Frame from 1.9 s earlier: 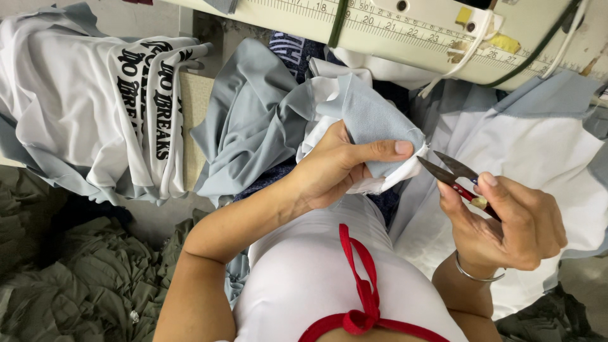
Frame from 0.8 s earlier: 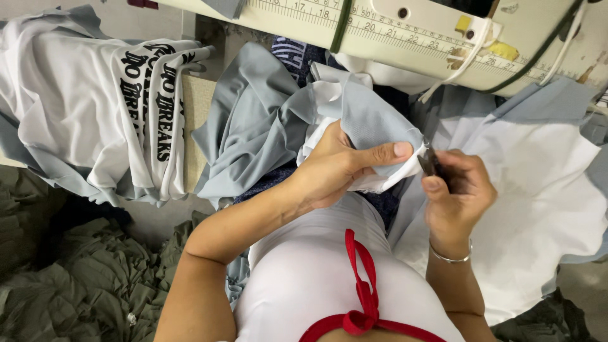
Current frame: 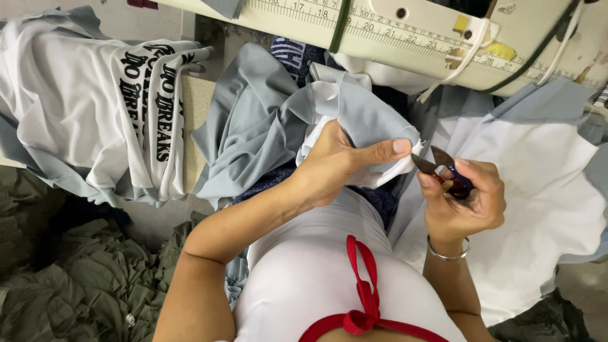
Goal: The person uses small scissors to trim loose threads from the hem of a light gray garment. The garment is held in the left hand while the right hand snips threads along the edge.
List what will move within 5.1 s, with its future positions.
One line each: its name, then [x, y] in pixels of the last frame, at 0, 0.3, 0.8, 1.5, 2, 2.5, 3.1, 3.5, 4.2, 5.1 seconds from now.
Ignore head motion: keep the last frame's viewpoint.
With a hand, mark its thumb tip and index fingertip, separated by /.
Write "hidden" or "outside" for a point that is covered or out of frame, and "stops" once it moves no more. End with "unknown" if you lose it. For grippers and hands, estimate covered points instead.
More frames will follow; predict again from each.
red and blue thread snips: [446, 173] [439, 169] [441, 176] [458, 181] [458, 185] [459, 184] [463, 189] [461, 187] [457, 181] [446, 163]
left hand: [409, 148]/[341, 153] [406, 148]/[398, 148] [410, 145]/[349, 156] [408, 155]/[379, 160] [407, 159]/[400, 145] [408, 158]/[387, 155] [408, 158]/[400, 151] [409, 161]/[403, 151] [413, 156]/[389, 161] [393, 148]/[387, 142]
right hand: [426, 174]/[461, 164] [426, 174]/[449, 157] [423, 179]/[458, 170] [438, 185]/[481, 175] [441, 186]/[484, 182] [440, 188]/[484, 181] [442, 190]/[486, 183] [441, 189]/[485, 180] [438, 183]/[480, 178] [428, 172]/[461, 151]

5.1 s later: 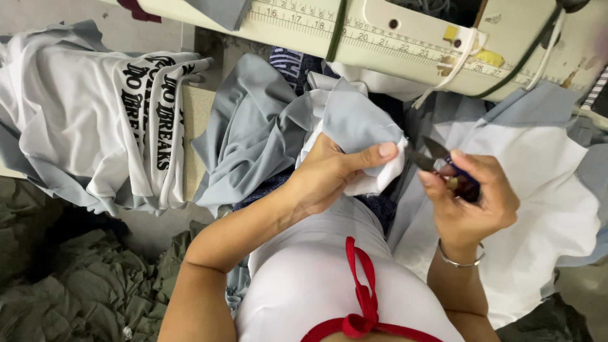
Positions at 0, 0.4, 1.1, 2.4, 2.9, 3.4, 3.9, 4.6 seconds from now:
red and blue thread snips: [444, 166] [435, 172] [428, 183] [428, 176] [427, 175] [403, 158] [419, 171] [438, 181]
light gray and white garment: [355, 123] [321, 137] [309, 137] [326, 129] [328, 128] [334, 125] [332, 130] [336, 132]
left hand: [393, 151]/[387, 146] [363, 163]/[355, 153] [353, 168]/[350, 156] [370, 156]/[364, 148] [370, 153]/[364, 146] [375, 149]/[365, 140] [376, 161]/[360, 159] [377, 168]/[367, 163]
right hand: [426, 175]/[458, 155] [422, 189]/[451, 156] [414, 194]/[453, 174] [410, 182]/[448, 165] [413, 179]/[448, 167] [399, 167]/[408, 148] [410, 174]/[436, 173] [421, 186]/[464, 173]

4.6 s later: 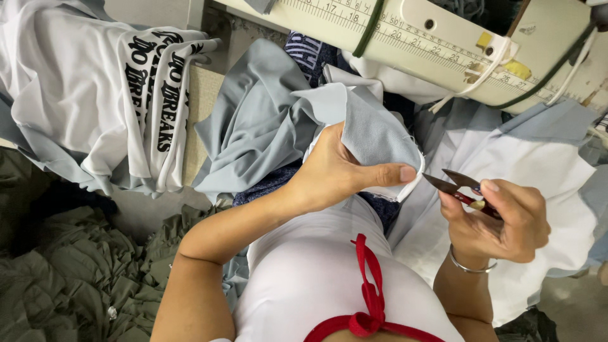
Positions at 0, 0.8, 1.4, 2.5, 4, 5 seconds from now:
left hand: [411, 174]/[397, 168] [412, 168]/[403, 161] [410, 168]/[402, 158] [411, 166]/[397, 153] [416, 164]/[402, 161] [417, 162]/[398, 160]

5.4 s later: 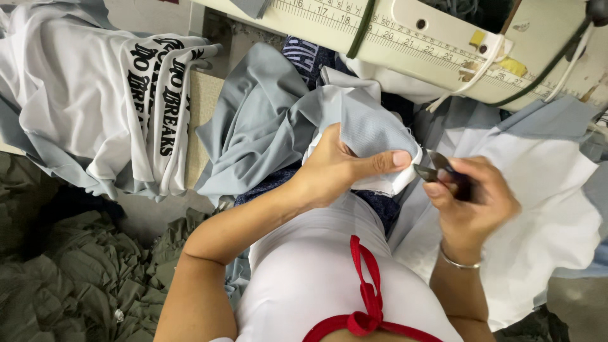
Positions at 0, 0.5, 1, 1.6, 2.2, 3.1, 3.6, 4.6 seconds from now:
red and blue thread snips: [447, 174] [450, 174] [473, 197] [465, 195] [463, 193] [463, 192] [440, 169] [460, 182]
left hand: [409, 158]/[360, 163] [412, 158]/[354, 162] [411, 181]/[402, 168] [412, 178]/[403, 162] [412, 174]/[405, 164] [413, 171]/[404, 155] [412, 167]/[402, 161] [415, 163]/[375, 165]
right hand: [429, 180]/[453, 162] [431, 178]/[464, 163] [452, 203]/[505, 189] [447, 198]/[492, 192] [444, 195]/[489, 190] [446, 193]/[490, 191] [432, 182]/[448, 159] [442, 185]/[484, 175]

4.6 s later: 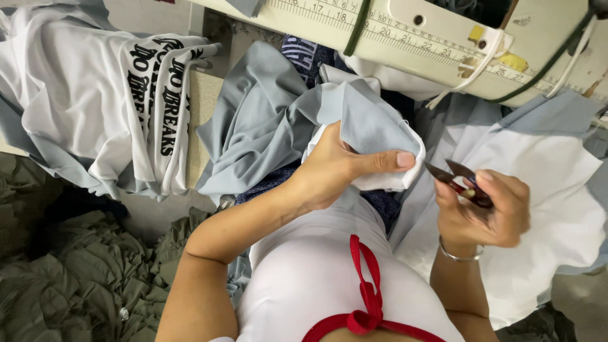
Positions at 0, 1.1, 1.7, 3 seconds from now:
red and blue thread snips: [460, 181] [453, 184] [468, 177] [466, 203]
left hand: [411, 163]/[372, 165] [407, 166]/[397, 159] [411, 166]/[378, 165] [407, 178]/[391, 178]
right hand: [441, 184]/[484, 175] [440, 193]/[478, 182] [453, 181]/[488, 168] [446, 208]/[493, 194]

